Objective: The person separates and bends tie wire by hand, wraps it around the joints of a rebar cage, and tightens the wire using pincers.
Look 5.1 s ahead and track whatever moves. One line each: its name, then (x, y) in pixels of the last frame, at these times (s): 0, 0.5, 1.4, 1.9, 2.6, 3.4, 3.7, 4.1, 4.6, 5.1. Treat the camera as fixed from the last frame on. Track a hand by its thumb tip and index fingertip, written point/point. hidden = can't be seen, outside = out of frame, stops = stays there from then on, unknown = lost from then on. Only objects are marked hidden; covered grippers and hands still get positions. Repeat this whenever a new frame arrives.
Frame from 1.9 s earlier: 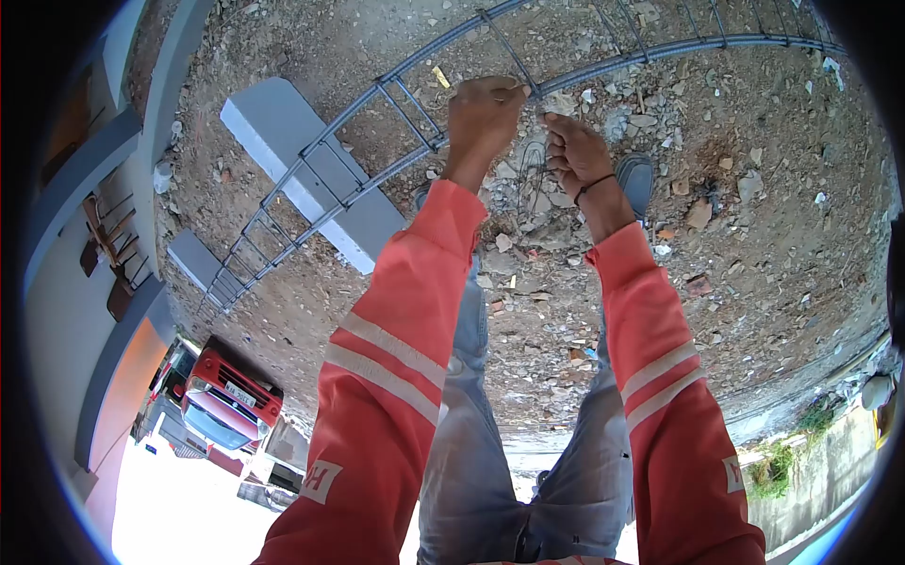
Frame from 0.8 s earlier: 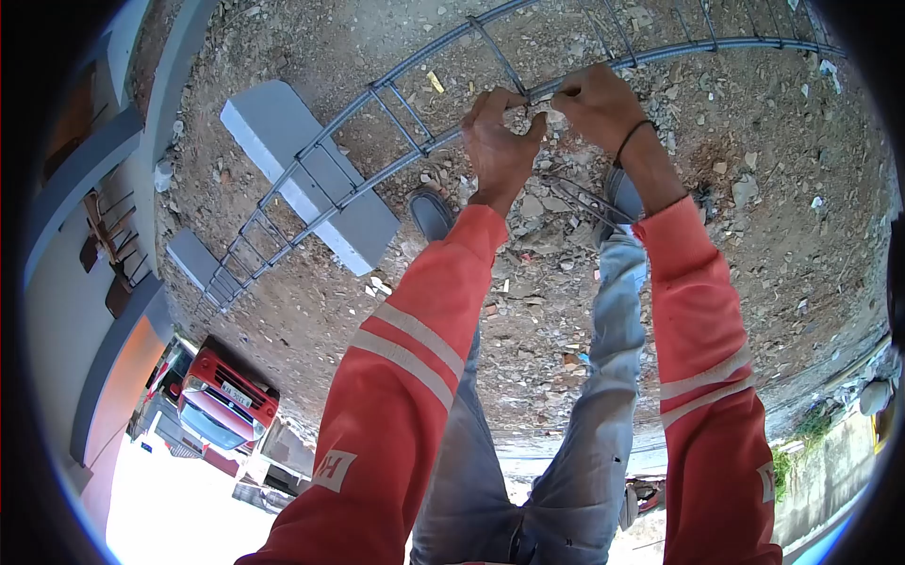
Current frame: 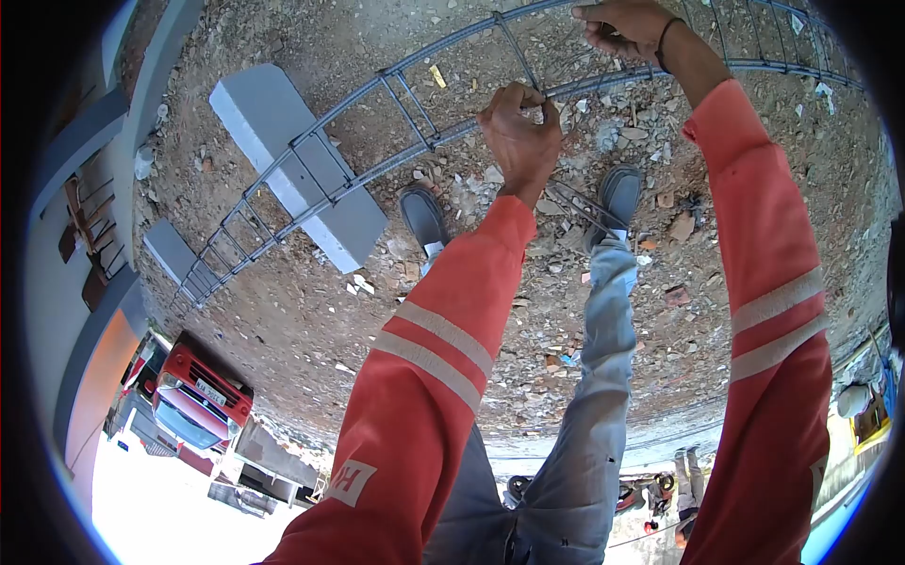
thin tie wire: (561, 56) (584, 74) (559, 80) (553, 93) (553, 130) (557, 158) (575, 177) (567, 153) (575, 115) (551, 186)
left hand: (545, 105)/(540, 105) (545, 104)/(546, 82) (549, 102)/(548, 90) (551, 101)/(547, 85) (551, 103)/(537, 98) stops
right hand: (588, 37)/(600, 46) (653, 78)/(664, 57) (554, 115)/(546, 93) (554, 98)/(550, 91) (559, 154)/(562, 150) (573, 210)/(575, 199) (598, 208)/(599, 203) (583, 190)/(593, 175) (609, 115)/(592, 130) (596, 254)/(588, 257)

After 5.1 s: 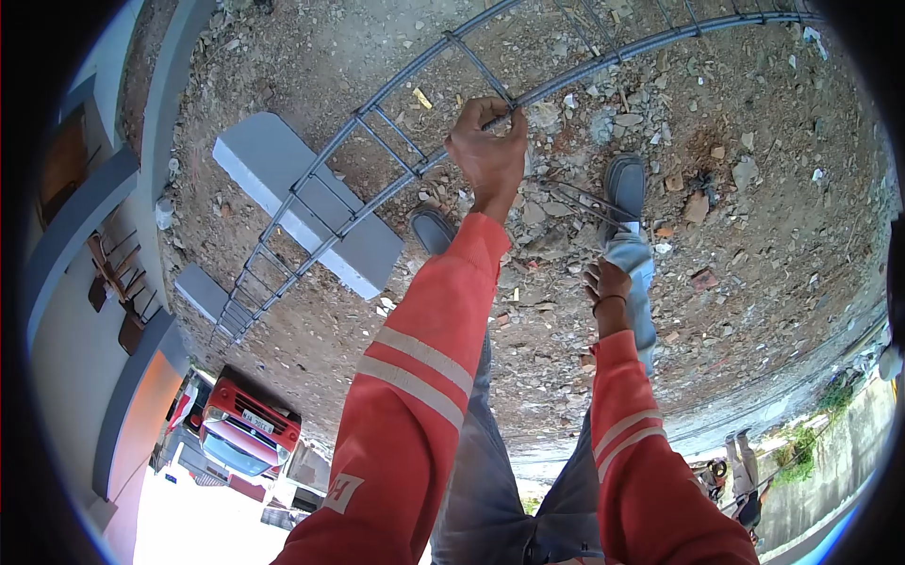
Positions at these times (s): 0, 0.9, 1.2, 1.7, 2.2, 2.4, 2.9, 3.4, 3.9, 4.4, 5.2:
steel pincers: (581, 199) (581, 199) (581, 199) (581, 199) (581, 199) (557, 192) (520, 170) (530, 164) (557, 198) (587, 194) (569, 178)
thin tie wire: (544, 191) (512, 148) (535, 114) (539, 168) (414, 243) (426, 274) (530, 136) (529, 137) (409, 268) hidden hidden
left hand: (520, 111)/(502, 107) (500, 147)/(516, 120) (500, 141)/(514, 118) (503, 133)/(525, 128) (524, 128)/(540, 126) (539, 130)/(544, 131) (527, 141)/(539, 148) (531, 141)/(548, 158) (559, 125)/(576, 119) (568, 136)/(571, 136) (560, 123)/(565, 122)
right hand: (607, 251)/(599, 255) (515, 167)/(514, 157) (562, 111)/(561, 121) (545, 166)/(537, 178) (589, 206)/(588, 189) (594, 207)/(595, 198) (620, 181)/(596, 142) (629, 165)/(603, 135) (552, 224)/(556, 222) (573, 237)/(574, 234) (601, 206)/(603, 184)

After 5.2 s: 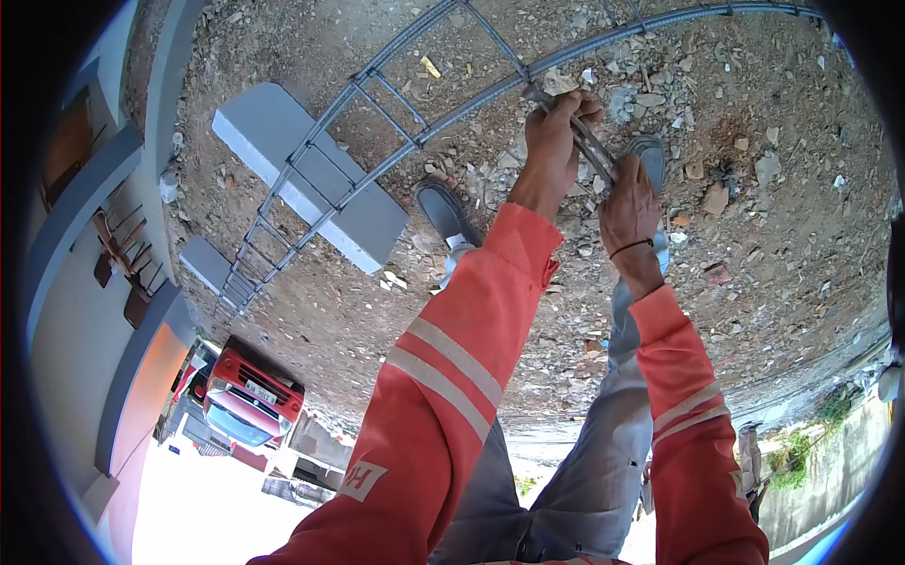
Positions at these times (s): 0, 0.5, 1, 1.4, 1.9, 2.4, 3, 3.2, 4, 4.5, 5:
steel pincers: (585, 141) (579, 143) (595, 151) (583, 152) (583, 170) (594, 198) (621, 176) (625, 158) (480, 192) (481, 168) (481, 168)
thin tie wire: hidden hidden (591, 211) (559, 218) (577, 236) (626, 190) (732, 221) (731, 200) (668, 153) (641, 64) (635, 37)
left hand: (577, 95)/(582, 94) (590, 107)/(588, 106) (574, 88)/(588, 86) (592, 106)/(605, 99) (572, 113)/(572, 119) (602, 151)/(609, 149) (580, 139)/(590, 131) (621, 129)/(609, 120) (517, 160)/(510, 149) (580, 122)/(573, 101) (624, 9)/(615, 19)
right hand: (618, 188)/(621, 164) (581, 176)/(589, 177) (598, 177)/(623, 169) (579, 208)/(591, 222) (600, 215)/(585, 236) (616, 234)/(623, 199) (754, 189)/(758, 226) (729, 198)/(734, 211) (674, 149)/(666, 154) (649, 79)/(645, 80) (638, 47)/(633, 49)

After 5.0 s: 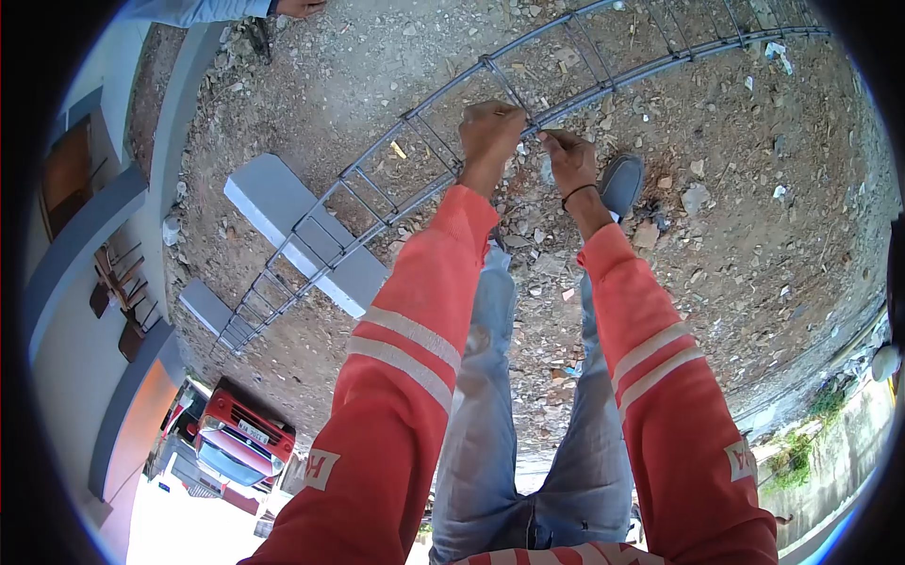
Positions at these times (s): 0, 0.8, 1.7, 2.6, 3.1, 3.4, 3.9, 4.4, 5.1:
thin tie wire: (536, 130) (543, 135) (535, 90) (554, 108) (556, 123) (554, 142) (543, 148) (557, 185) (590, 131)
left hand: (524, 112)/(520, 119) (532, 123)/(525, 121) (536, 124)/(533, 123) (539, 114)/(542, 112) (539, 116)/(531, 118) (545, 124)/(534, 130) (532, 138)/(536, 140) (541, 138)/(541, 140) (549, 124)/(553, 136)
right hand: (539, 137)/(539, 136) (545, 141)/(545, 141) (541, 68)/(544, 51) (554, 126)/(542, 116) (567, 138)/(559, 120) (566, 147)/(570, 142) (554, 166)/(551, 166) (570, 208)/(583, 208) (608, 130)/(616, 130)

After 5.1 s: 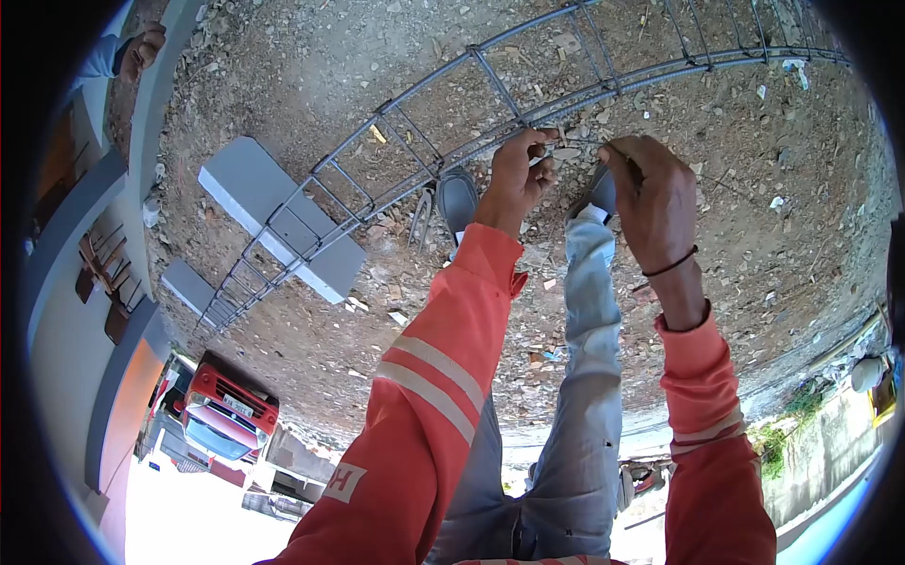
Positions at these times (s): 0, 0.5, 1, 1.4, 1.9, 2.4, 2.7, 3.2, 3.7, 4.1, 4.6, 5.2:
steel pincers: (421, 216) (421, 216) (421, 216) (423, 196) (437, 232) (621, 216) (606, 167) (569, 153) (560, 187) (552, 158) (564, 183) (566, 169)
thin tie wire: (587, 143) (574, 156) (607, 206) (536, 262) (539, 222) (541, 176) (542, 146) (533, 175) hidden hidden hidden hidden
left hand: (541, 126)/(545, 139) (528, 138)/(539, 146) (434, 209)/(410, 196) (428, 203)/(420, 195) (450, 237)/(456, 230) (526, 138)/(564, 134) (544, 152)/(546, 161) (531, 190)/(552, 199) (547, 143)/(565, 159) (569, 159)/(541, 156) (540, 179)/(508, 157) (573, 155)/(574, 155)
right hand: (609, 153)/(618, 153) (592, 158)/(604, 189) (620, 181)/(627, 173) (545, 267)/(544, 265) (436, 278)/(454, 219) (627, 226)/(625, 197) (628, 192)/(612, 156) (591, 188)/(581, 157) (546, 211)/(541, 210) (563, 217)/(570, 202) (580, 233)/(592, 217) (565, 183)/(570, 175)

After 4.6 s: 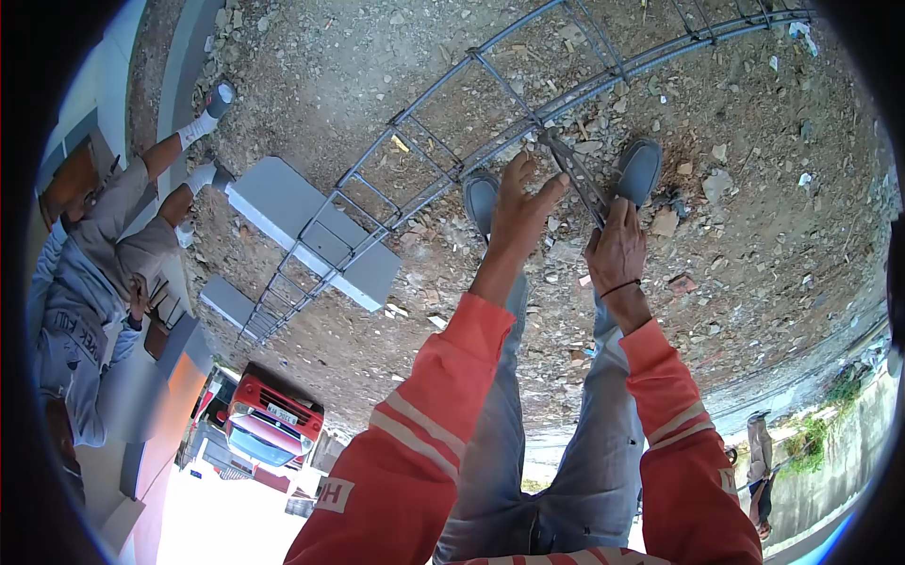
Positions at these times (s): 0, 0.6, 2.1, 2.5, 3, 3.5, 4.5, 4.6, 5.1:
steel pincers: (577, 178) (575, 164) (585, 212) (563, 230) (546, 254) (510, 192) (472, 130) stops
thin tie wire: hidden hidden hidden hidden hidden (449, 234) (568, 192) (587, 179) (654, 131)
left hand: (555, 175)/(523, 157) (589, 148)/(590, 147) (581, 149)/(581, 162) (553, 165)/(538, 171) (549, 197)/(558, 215) (427, 237)/(458, 232) (518, 153)/(540, 146) (562, 140)/(579, 131) (651, 108)/(649, 111)
right hand: (603, 227)/(613, 210) (586, 177)/(590, 169) (599, 198)/(596, 232) (619, 261)/(618, 261) (529, 286)/(545, 243) (527, 251)/(527, 192) (611, 275)/(607, 278) (606, 246)/(601, 247) (670, 140)/(660, 140)

